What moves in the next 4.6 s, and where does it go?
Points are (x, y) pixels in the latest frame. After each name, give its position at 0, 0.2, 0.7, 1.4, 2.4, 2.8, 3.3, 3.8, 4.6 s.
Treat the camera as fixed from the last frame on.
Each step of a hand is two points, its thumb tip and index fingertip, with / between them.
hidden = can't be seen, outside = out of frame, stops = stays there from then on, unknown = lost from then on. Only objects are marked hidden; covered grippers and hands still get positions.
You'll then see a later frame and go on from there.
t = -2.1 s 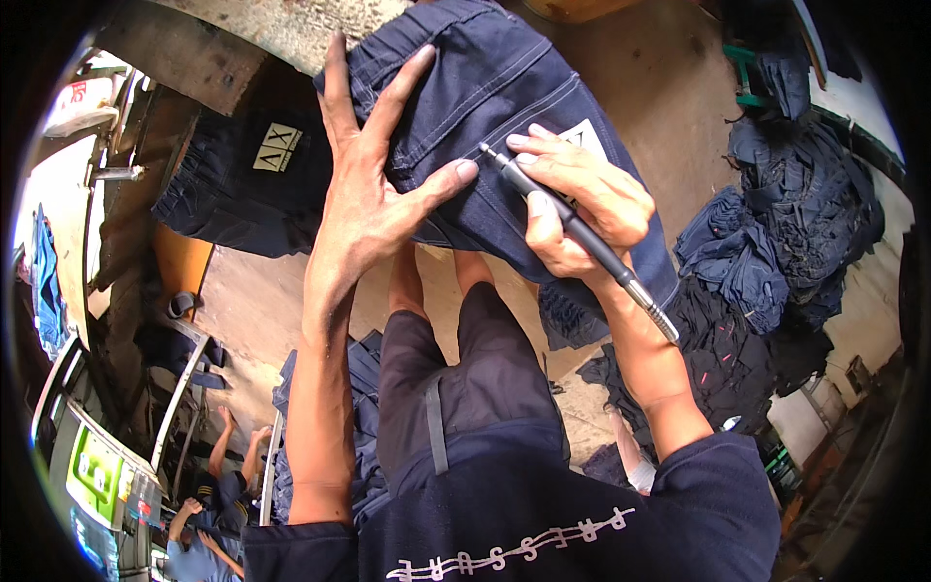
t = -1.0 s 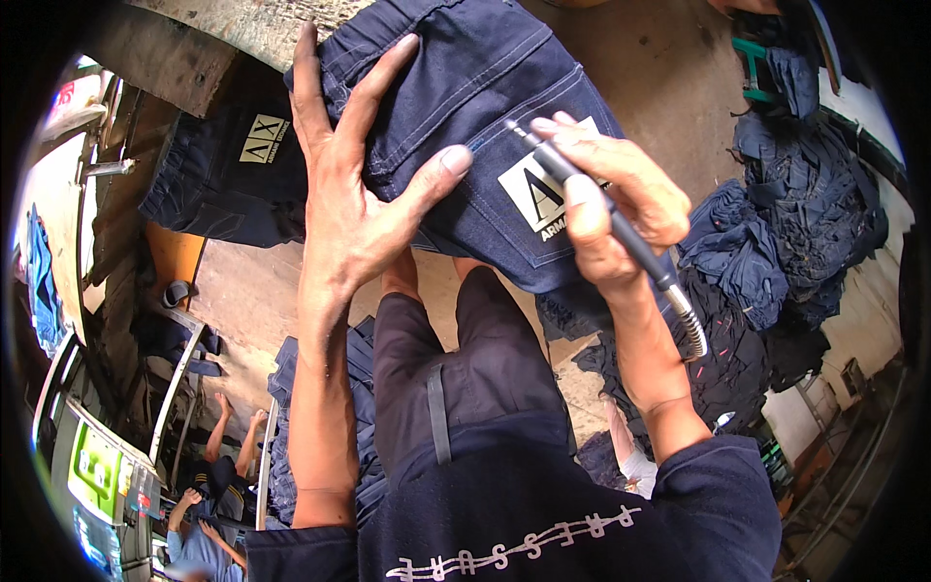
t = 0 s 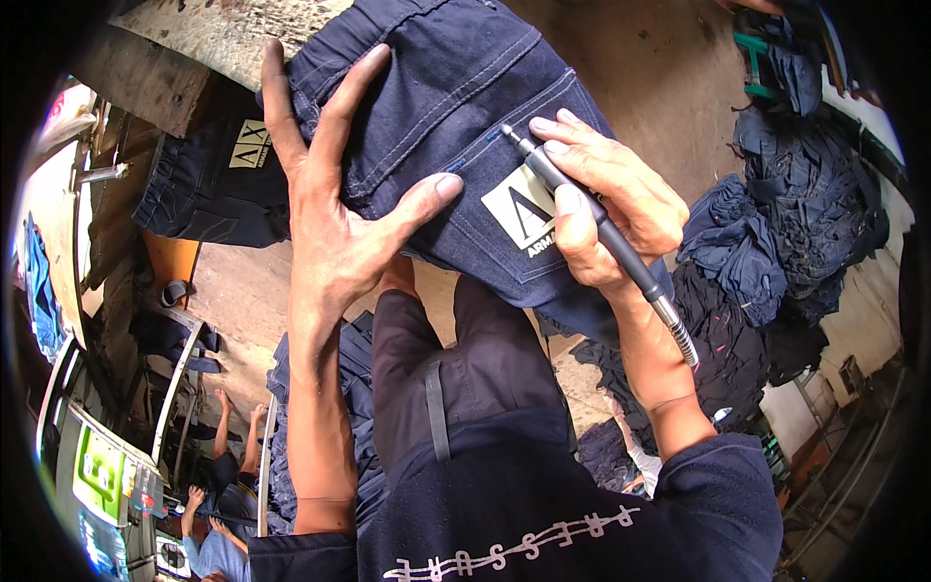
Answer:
black rotary grinder handpiece: (594, 215) (599, 213) (580, 239) (567, 243) (595, 234) (664, 295) (721, 303) (558, 294) (614, 220)
dark denim shorts with logo patch: (473, 138) (478, 138) (476, 153) hidden (469, 162) (527, 201) (669, 275) (554, 216) (502, 193)
left hand: (461, 191)/(389, 57) (459, 188)/(384, 54) (409, 200)/(289, 87) unknown
right hand: (564, 186)/(554, 144) (581, 181)/(568, 136) (565, 230)/(545, 172) (533, 212)/(523, 166) (580, 192)/(567, 141) (637, 265)/(665, 251) (742, 272)/(736, 267) (522, 270)/(556, 243) (559, 179)/(563, 144)

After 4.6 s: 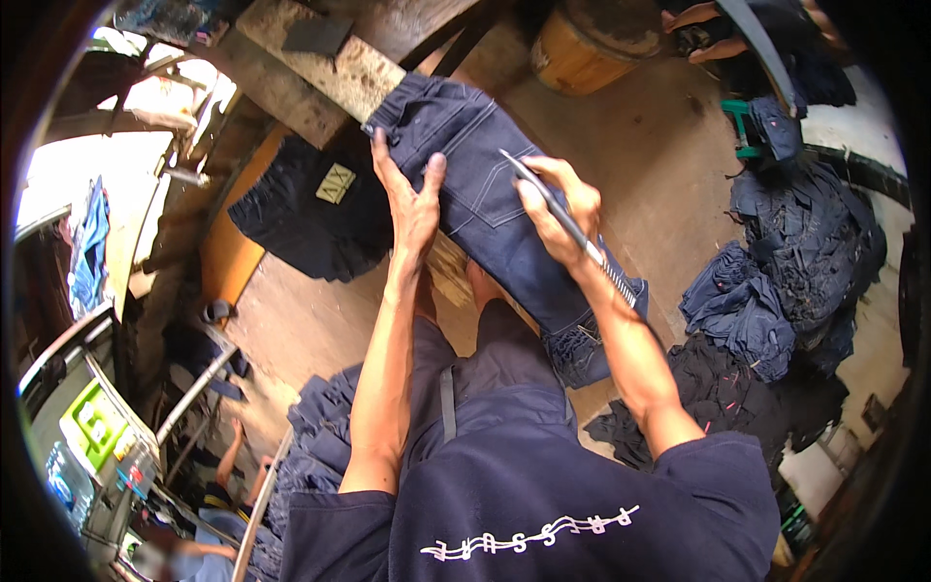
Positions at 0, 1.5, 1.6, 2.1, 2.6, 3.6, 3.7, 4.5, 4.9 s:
black rotary grinder handpiece: (554, 208) (498, 189) (500, 187) (515, 174) (517, 169) (514, 301) (516, 298) (493, 207) (492, 203)
dark denim shorts with logo patch: (495, 196) (485, 199) (486, 198) (488, 197) (491, 197) (488, 216) (489, 215) (506, 198) (505, 201)
left hand: (441, 161)/(375, 133) (444, 172)/(376, 136) (442, 171)/(375, 136) (453, 160)/(376, 135) (453, 160)/(377, 135) (395, 236)/(388, 235) (390, 233)/(377, 227) (440, 189)/(394, 135) (442, 188)/(392, 137)
right hand: (521, 187)/(524, 171) (472, 177)/(466, 158) (473, 175)/(468, 156) (489, 165)/(483, 145) (490, 160)/(485, 140) (494, 295)/(490, 270) (501, 286)/(497, 264) (468, 197)/(460, 178) (469, 190)/(462, 173)

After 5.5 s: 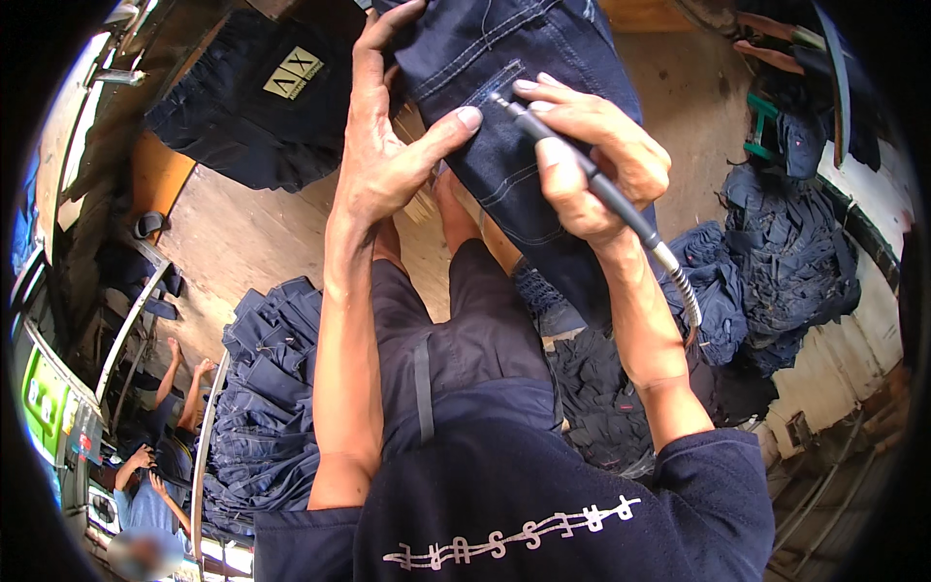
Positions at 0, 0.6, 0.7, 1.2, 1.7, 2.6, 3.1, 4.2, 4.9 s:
black rotary grinder handpiece: (588, 173) (647, 274) (648, 274) (633, 358) (575, 417) (516, 414) (573, 348) (614, 378) (639, 256)
dark denim shorts with logo patch: (524, 131) (476, 88) (474, 74) (524, 156) (525, 307) (571, 284) (571, 284) hidden hidden
dark denim shorts with logo patch: (258, 105) (258, 105) (258, 105) (258, 105) (258, 105) (258, 105) (258, 105) (592, 275) (575, 192)
left hand: (476, 113)/(406, 10) outside outside (670, 174)/(646, 150) (510, 356)/(504, 335) (252, 193)/(222, 143) (344, 274)/(346, 242) (650, 228)/(666, 241) unknown
right hand: (558, 132)/(554, 101) (647, 248)/(660, 245) (656, 252)/(664, 248) (652, 347)/(653, 339) (586, 391)/(594, 390) (519, 387)/(524, 376) (573, 324)/(589, 332) (616, 362)/(632, 370) (613, 215)/(662, 221)

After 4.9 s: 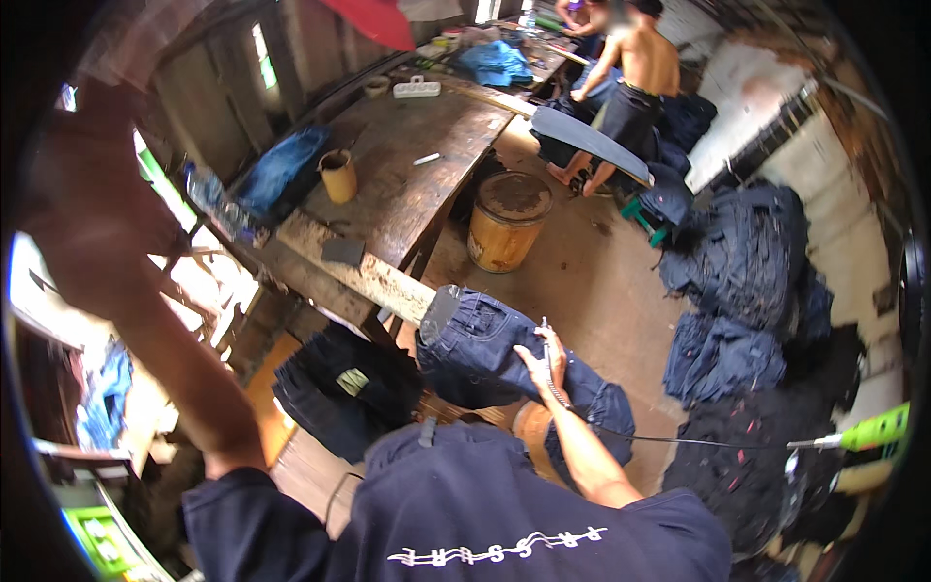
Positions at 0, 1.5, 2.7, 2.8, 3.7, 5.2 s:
black rotary grinder handpiece: (547, 354) (538, 361) (504, 359) (504, 359) (510, 351) (505, 347)
dark denim shorts with logo patch: (509, 356) (512, 355) (492, 338) stops
black rectangular rubber pad: (343, 252) (343, 252) (343, 252) (343, 252) (343, 252) (442, 311)
left hand: (263, 156)/(272, 107) (477, 329)/(450, 294) (462, 343)/(443, 307) (461, 343)/(443, 307) (461, 337)/(434, 302) (426, 310)/(422, 300)
right hand: (520, 348)/(541, 332) (519, 342)/(521, 331) (494, 353)/(488, 340) (493, 353)/(488, 341) (503, 342)/(501, 330) (492, 347)/(486, 335)

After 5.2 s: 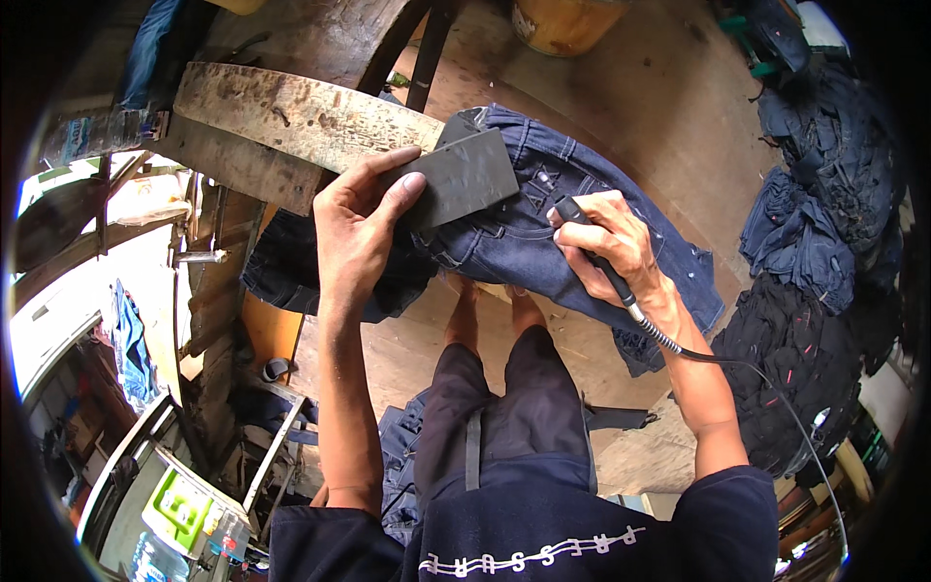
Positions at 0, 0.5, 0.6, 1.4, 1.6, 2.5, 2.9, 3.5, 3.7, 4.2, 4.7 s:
black rotary grinder handpiece: (596, 255) (591, 266) (589, 269) (625, 217) (639, 233) (599, 298) (590, 301) (592, 301) (592, 300) (609, 289) (628, 269)
dark denim shorts with logo patch: (567, 226) (600, 237) (601, 239) (583, 245) (579, 241) (589, 245) (592, 241) (592, 242) (591, 243) (586, 244) (595, 243)
black rectangular rubber pad: (458, 178) (512, 197) (517, 195) (531, 207) (529, 201) (521, 209) (523, 208) (524, 211) (524, 212) (524, 209) (538, 193)
left hand: (422, 177)/(413, 149) (498, 162)/(506, 149) (516, 155)/(526, 147) (517, 198)/(535, 171) (523, 201)/(523, 147) (528, 252)/(531, 187) (527, 250)/(531, 185) (533, 252)/(536, 186) (543, 253)/(540, 187) (535, 242)/(532, 180) (555, 227)/(536, 153)
right hand: (567, 239)/(560, 232) (562, 279)/(559, 272) (562, 278)/(559, 275) (566, 213)/(594, 189) (587, 223)/(605, 201) (583, 278)/(581, 253) (571, 279)/(573, 254) (574, 279)/(574, 252) (574, 279)/(573, 256) (599, 267)/(602, 238) (617, 252)/(614, 224)

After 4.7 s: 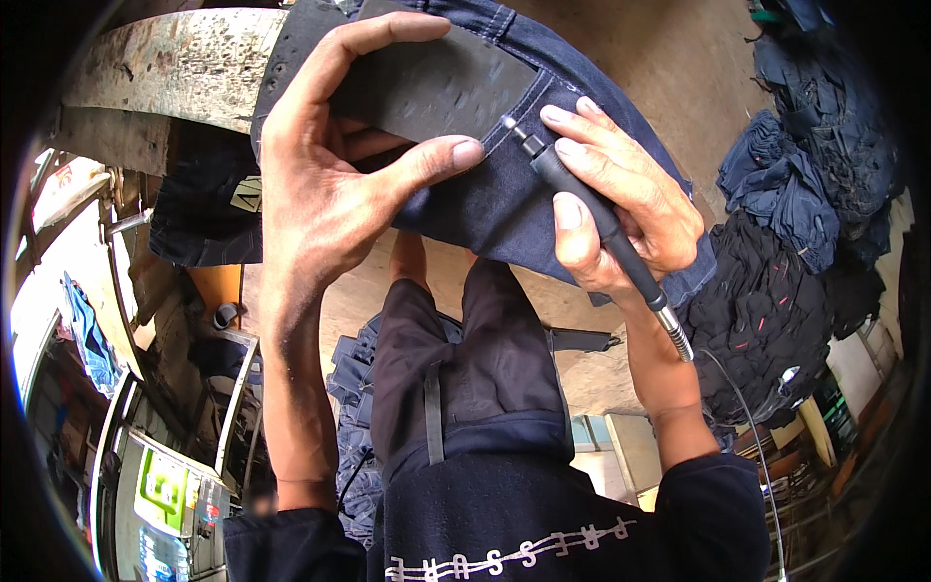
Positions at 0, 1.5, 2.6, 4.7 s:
black rotary grinder handpiece: (594, 215) (579, 222) (618, 181) (601, 233)
black rectangular rubber pad: (436, 87) (433, 91) (435, 85) (452, 103)
left hand: (468, 141)/(432, 25) (491, 156)/(433, 27) (487, 145)/(413, 19) (488, 162)/(415, 24)
right hand: (577, 185)/(574, 139) (560, 195)/(551, 151) (579, 165)/(589, 107) (586, 214)/(578, 159)

